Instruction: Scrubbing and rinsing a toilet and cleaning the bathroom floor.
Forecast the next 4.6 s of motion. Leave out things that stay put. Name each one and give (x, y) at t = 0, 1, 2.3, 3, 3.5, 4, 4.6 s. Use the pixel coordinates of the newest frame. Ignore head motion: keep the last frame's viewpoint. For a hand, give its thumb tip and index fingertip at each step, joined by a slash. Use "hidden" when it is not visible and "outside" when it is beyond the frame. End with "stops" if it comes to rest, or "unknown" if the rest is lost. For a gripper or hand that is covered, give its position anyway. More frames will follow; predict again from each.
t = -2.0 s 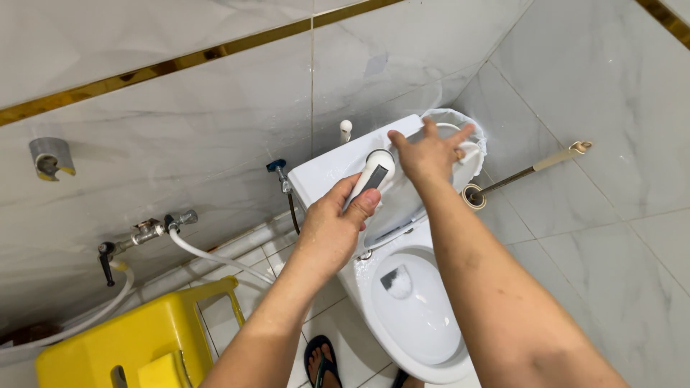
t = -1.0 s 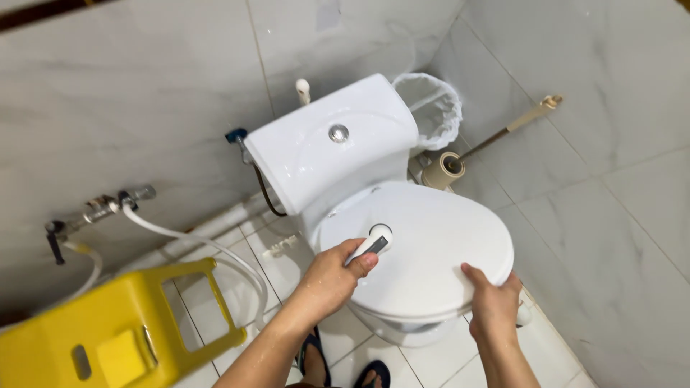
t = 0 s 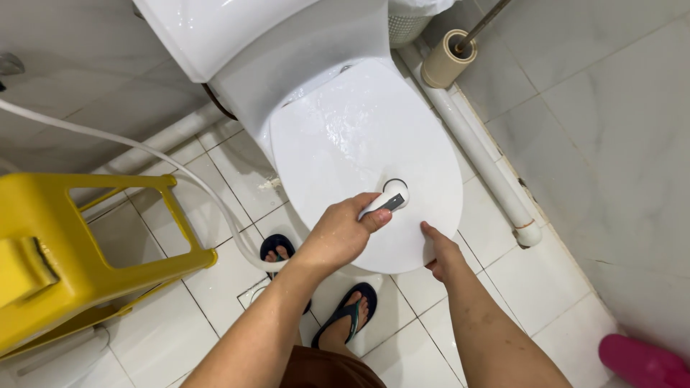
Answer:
white handheld bidet sprayer: (384, 203) (249, 71) (222, 10) (245, 34) (284, 69) (302, 128) (340, 172)
left hand: (389, 211)/(379, 200) (248, 79)/(256, 71) (224, 12)/(226, 20) (239, 39)/(247, 42) (266, 86)/(282, 81) (317, 84)/(322, 85) (326, 119)/(322, 118)
right hand: (424, 222)/(429, 236) (292, 52)/(284, 56) (303, 40)/(311, 22) (238, 10)/(237, 48) (270, 71)/(266, 88) (303, 123)/(294, 141) (342, 172)/(330, 190)

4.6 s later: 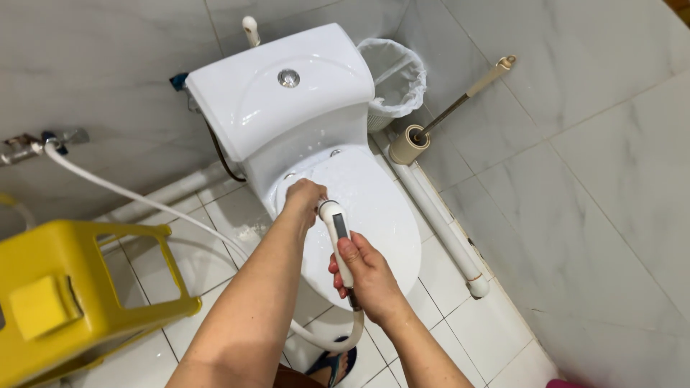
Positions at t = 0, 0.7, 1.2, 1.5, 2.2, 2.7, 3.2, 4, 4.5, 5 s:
white handheld bidet sprayer: (341, 239) (375, 315) (371, 323) (330, 321) (207, 282) (153, 244) (123, 194) outside outside outside
left hand: (323, 194)/(320, 193) (345, 245)/(342, 236) (340, 253)/(343, 241) (327, 248)/(333, 248) (269, 217)/(275, 208) (223, 166)/(234, 162) (184, 141)/(204, 136) outside outside outside
right hand: (343, 239)/(333, 251) (382, 315)/(366, 311) (377, 327)/(361, 320) (333, 332)/(326, 317) (199, 298)/(216, 281) (138, 266)/(172, 244) (115, 229)/(138, 190) outside outside outside

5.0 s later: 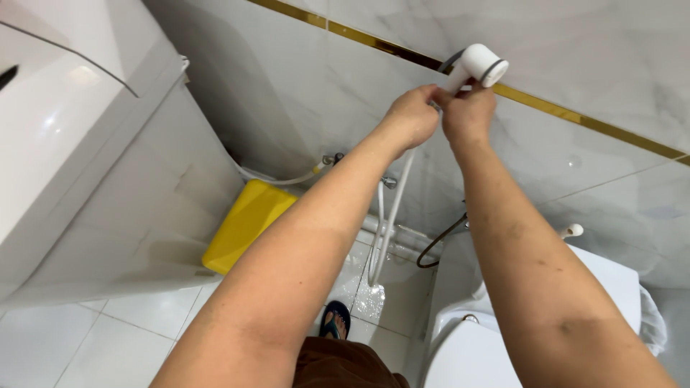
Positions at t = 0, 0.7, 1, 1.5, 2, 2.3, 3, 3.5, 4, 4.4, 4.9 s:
white handheld bidet sprayer: (464, 75) (472, 53) (463, 62) (456, 66) (418, 56) stops
left hand: (428, 108)/(440, 85) (413, 122)/(412, 100) (416, 122)/(414, 102) (397, 135)/(396, 121) (325, 77)/(322, 77) outside outside outside outside outside outside
right hand: (436, 89)/(460, 74) (429, 76)/(452, 67) (425, 86)/(451, 68) (427, 99)/(454, 91) (322, 53)/(319, 51) outside outside outside outside outside outside

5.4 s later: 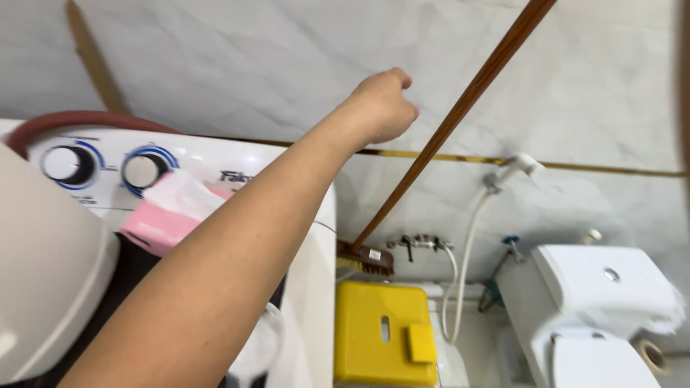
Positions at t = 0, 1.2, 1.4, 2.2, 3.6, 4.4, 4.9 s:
yellow sponge: (422, 343) (422, 343) (422, 343) (422, 343) (455, 350) (231, 276) (211, 300)
clear scoop of white powder: (262, 339) (262, 339) (262, 339) (262, 339) (262, 339) (262, 339) (301, 267)
left hand: (410, 112)/(404, 81) outside/(687, 370) outside/(645, 380) (497, 359)/(498, 344) (443, 360)/(447, 340) (244, 252)/(236, 225) (291, 236)/(287, 243)

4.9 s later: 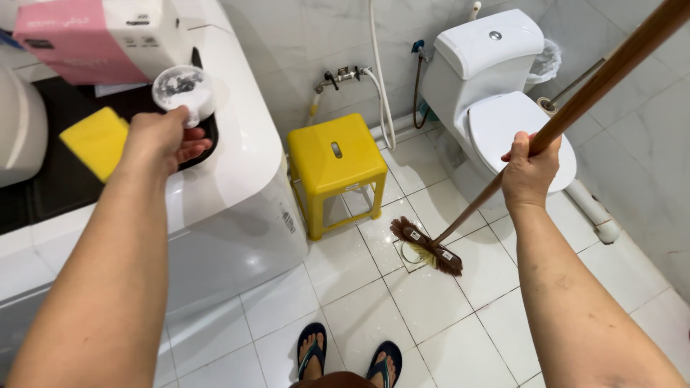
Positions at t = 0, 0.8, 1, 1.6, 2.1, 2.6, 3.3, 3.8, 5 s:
wooden-handled scrub broom: (499, 181) (558, 184) (628, 216) outside outside outside outside (658, 385) (597, 312)
clear scoop of white powder: (183, 93) (380, 144) (437, 170) (564, 245) (652, 269) (659, 274) (563, 202) (349, 113) (173, 103)
left hand: (185, 107)/(190, 121) (364, 159)/(362, 166) (415, 184)/(413, 192) (536, 252)/(525, 254) (606, 269)/(602, 268) (621, 275)/(611, 273) (533, 209)/(529, 215) (339, 130)/(338, 139) (363, 185)/(357, 182)
right hand: (520, 133)/(528, 137) (575, 148)/(598, 146) (680, 167)/outside outside outside outside outside outside (618, 270)/(623, 280)

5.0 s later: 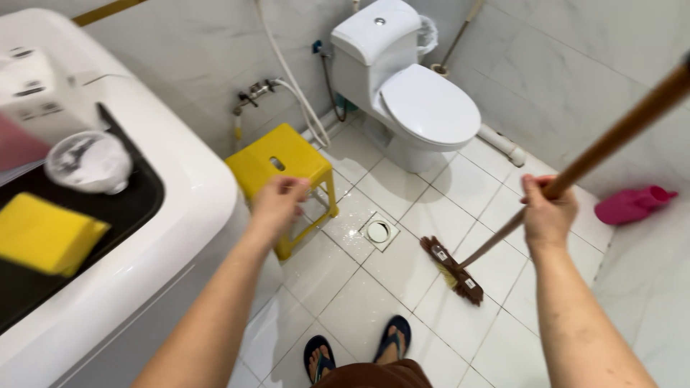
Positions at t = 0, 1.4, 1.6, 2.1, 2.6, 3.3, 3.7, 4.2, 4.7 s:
wooden-handled scrub broom: (523, 216) (448, 202) (453, 193) (456, 193) (456, 189) (449, 183) (402, 217) (349, 240) (342, 360)
left hand: (307, 182)/(301, 182) (465, 135)/(443, 152) (476, 124)/(453, 140) (485, 123)/(464, 140) (481, 120)/(460, 137) (470, 107)/(447, 125) (355, 136)/(358, 153) (282, 185)/(275, 211) outside
right hand: (525, 178)/(531, 184) (447, 242)/(458, 244) (450, 240)/(460, 242) (452, 238)/(463, 241) (452, 236)/(462, 238) (447, 233)/(459, 234) (407, 249)/(417, 247) (387, 259)/(383, 256) (382, 321)/(381, 313)

